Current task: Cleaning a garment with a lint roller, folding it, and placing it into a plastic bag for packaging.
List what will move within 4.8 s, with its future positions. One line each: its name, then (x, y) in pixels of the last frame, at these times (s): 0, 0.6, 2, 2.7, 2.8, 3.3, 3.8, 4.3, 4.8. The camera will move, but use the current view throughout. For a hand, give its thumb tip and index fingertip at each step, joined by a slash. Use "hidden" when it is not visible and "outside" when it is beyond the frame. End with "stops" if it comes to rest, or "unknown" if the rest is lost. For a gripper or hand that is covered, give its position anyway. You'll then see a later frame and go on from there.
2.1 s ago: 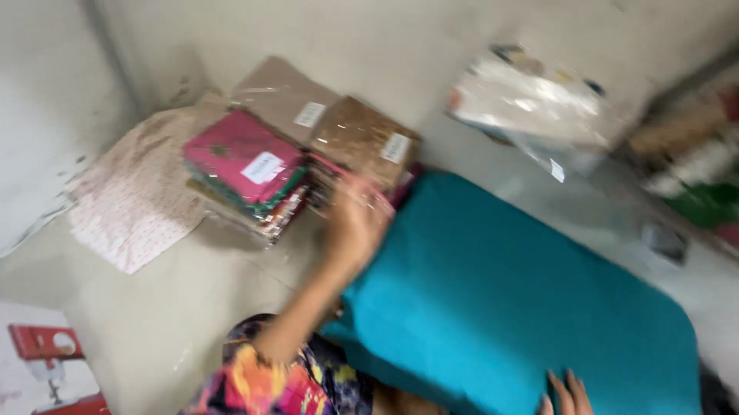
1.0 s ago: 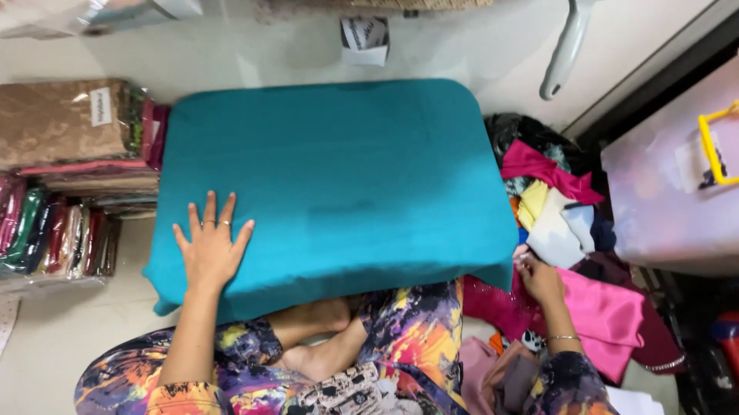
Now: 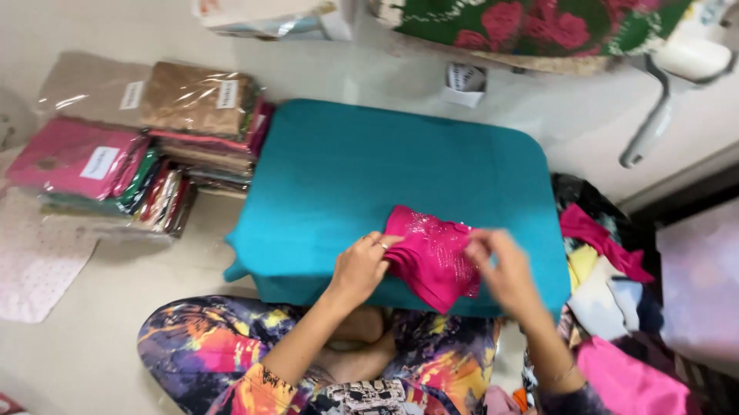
magenta sequined garment: (434, 256) (438, 252) (456, 223) (406, 216) (406, 218) (436, 139) (406, 166) (404, 213) (398, 218)
left hand: (383, 261)/(399, 237) (404, 253)/(400, 229) (249, 167)/(250, 161) (280, 244)/(283, 244) (266, 247)/(271, 239) (232, 82)/(251, 59) (218, 204)/(221, 194) (318, 224)/(321, 195) (272, 224)/(267, 217)
right hand: (467, 251)/(471, 240) (431, 276)/(438, 252) (657, 206)/(658, 181) (441, 228)/(432, 209) (471, 231)/(458, 206) unknown

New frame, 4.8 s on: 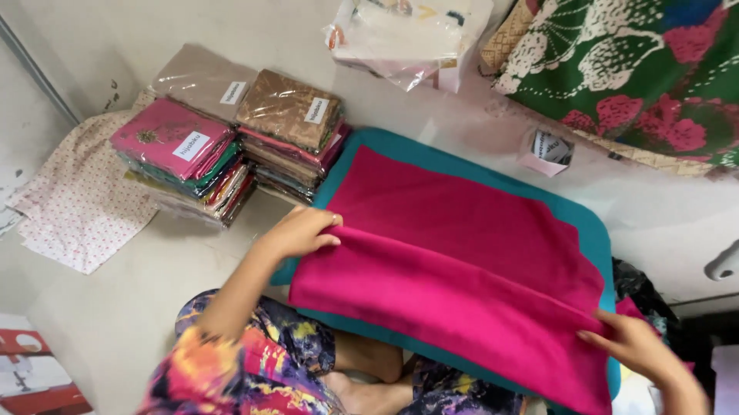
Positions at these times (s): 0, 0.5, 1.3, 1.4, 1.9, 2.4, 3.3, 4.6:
magenta sequined garment: (456, 265) (447, 272) (461, 250) (468, 265) (503, 253) (459, 238) (452, 246) (452, 256)
left hand: (334, 243)/(331, 234) (348, 192)/(338, 178) (347, 145)/(348, 133) (332, 165)/(337, 149) (367, 161)/(335, 163) (395, 159)/(386, 124) (306, 284)/(290, 269) (384, 225)/(378, 201)
right hand: (586, 339)/(589, 332) (596, 267)/(595, 267) (643, 251)/(658, 246) (679, 296)/(696, 291) outside (555, 209)/(581, 190) (572, 364)/(590, 381) (521, 278)/(536, 254)

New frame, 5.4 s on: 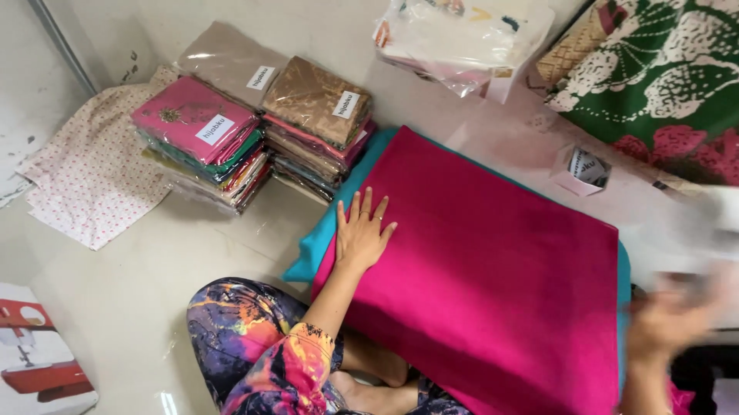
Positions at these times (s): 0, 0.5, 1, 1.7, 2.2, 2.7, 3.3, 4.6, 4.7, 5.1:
lint roller with grey handle: (699, 248) (407, 175) (403, 141) (410, 138) (409, 147) (498, 201) (588, 241) (404, 235) (389, 213) (399, 139)
left hand: (392, 223)/(382, 197) (390, 210)/(378, 191) (388, 211)/(379, 191) (385, 210)/(376, 186) (393, 216)/(381, 183) (393, 222)/(389, 195) (393, 224)/(385, 195) (351, 204)/(347, 175) stops
right hand: (680, 285)/(676, 274) (419, 209)/(422, 188) (417, 166)/(420, 149) (422, 168)/(428, 154) (420, 184)/(423, 165) (496, 238)/(502, 221) (575, 268)/(576, 256) (424, 278)/(411, 241) (411, 255)/(399, 220) (410, 168)/(414, 149)

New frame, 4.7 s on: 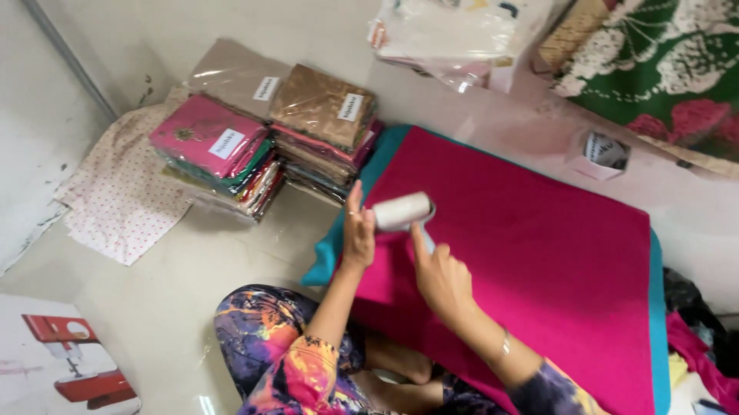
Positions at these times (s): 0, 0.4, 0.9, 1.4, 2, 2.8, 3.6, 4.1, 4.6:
magenta sequined garment: (506, 265) (506, 265) (506, 265) (506, 265) (506, 265) (506, 265) (506, 265) (496, 278) (495, 282)
lint roller with grey handle: (409, 221) (425, 148) (408, 232) (541, 311) (584, 298) (544, 191) hidden hidden hidden
left hand: (369, 210)/(359, 183) (367, 208)/(362, 181) (367, 209)/(366, 178) (420, 244)/(409, 207) (476, 265)/(469, 229) (487, 278)/(483, 245) (432, 278)/(428, 243) (346, 311)/(323, 295) (341, 347)/(334, 347)
right hand: (432, 259)/(417, 225) (426, 172)/(428, 152) (422, 271)/(417, 239) (543, 352)/(558, 321) (588, 345)/(607, 316) (544, 218)/(550, 202) unknown

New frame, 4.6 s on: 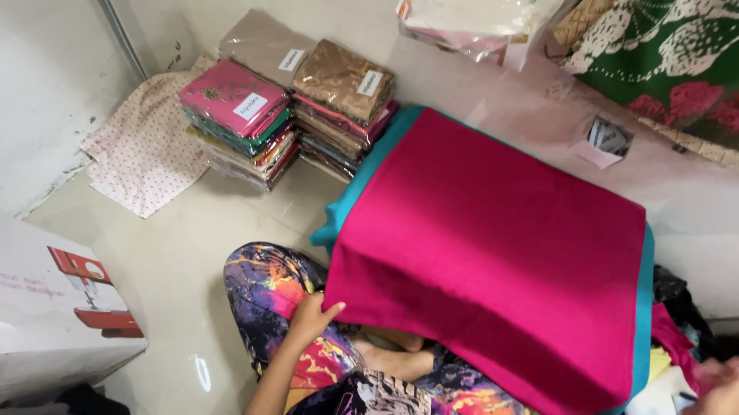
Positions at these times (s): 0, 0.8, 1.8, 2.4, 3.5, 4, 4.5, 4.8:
magenta sequined garment: (491, 254) (479, 274) (504, 237) (505, 235) (499, 243) (497, 219) stops
lint roller with grey handle: hidden hidden hidden hidden hidden hidden (499, 215) (407, 194)
left hand: (340, 304)/(333, 305) (286, 326)/(320, 288) (373, 209)/(359, 206) (372, 183)/(358, 177) (409, 138)/(418, 121) (375, 207)/(365, 180) (353, 212)/(350, 211) (356, 209)/(354, 205)
right hand: (734, 380)/(713, 374) outside (631, 321)/(648, 327) (649, 320)/(681, 307) (626, 255)/(634, 240) unknown

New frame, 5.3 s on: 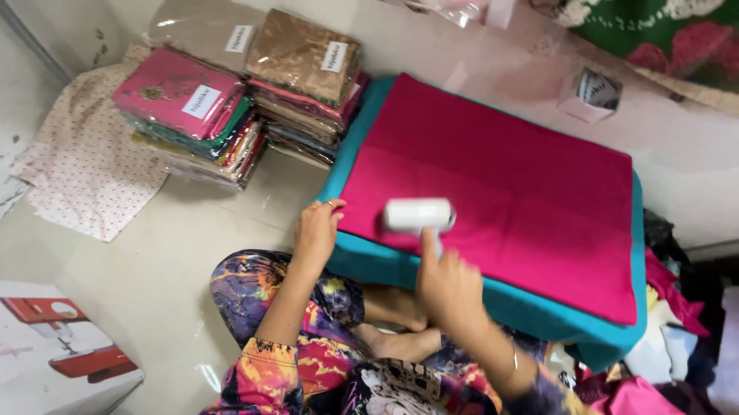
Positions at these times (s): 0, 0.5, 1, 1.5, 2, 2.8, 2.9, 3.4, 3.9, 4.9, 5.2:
lint roller with grey handle: (423, 224) (479, 241) (589, 268) (586, 255) (444, 207) (426, 103) (440, 122) (509, 132) (609, 177) (459, 238) (566, 250)
left hand: (337, 217)/(341, 205) (424, 205)/(420, 180) (400, 196)/(390, 164) (401, 194)/(392, 163) (395, 191)/(388, 163) (403, 196)/(387, 160) (403, 196)/(387, 160) (403, 194)/(394, 162) (402, 194)/(394, 161) (402, 203)/(398, 171) (405, 207)/(402, 172)
right hand: (432, 257)/(434, 223) (485, 276)/(492, 244) (578, 301)/(598, 278) (576, 296)/(589, 268) (461, 251)/(453, 213) (431, 123)/(436, 106) (448, 149)/(454, 132) (509, 158)/(513, 140) (606, 200)/(607, 187) (474, 280)/(474, 236) (557, 289)/(574, 256)

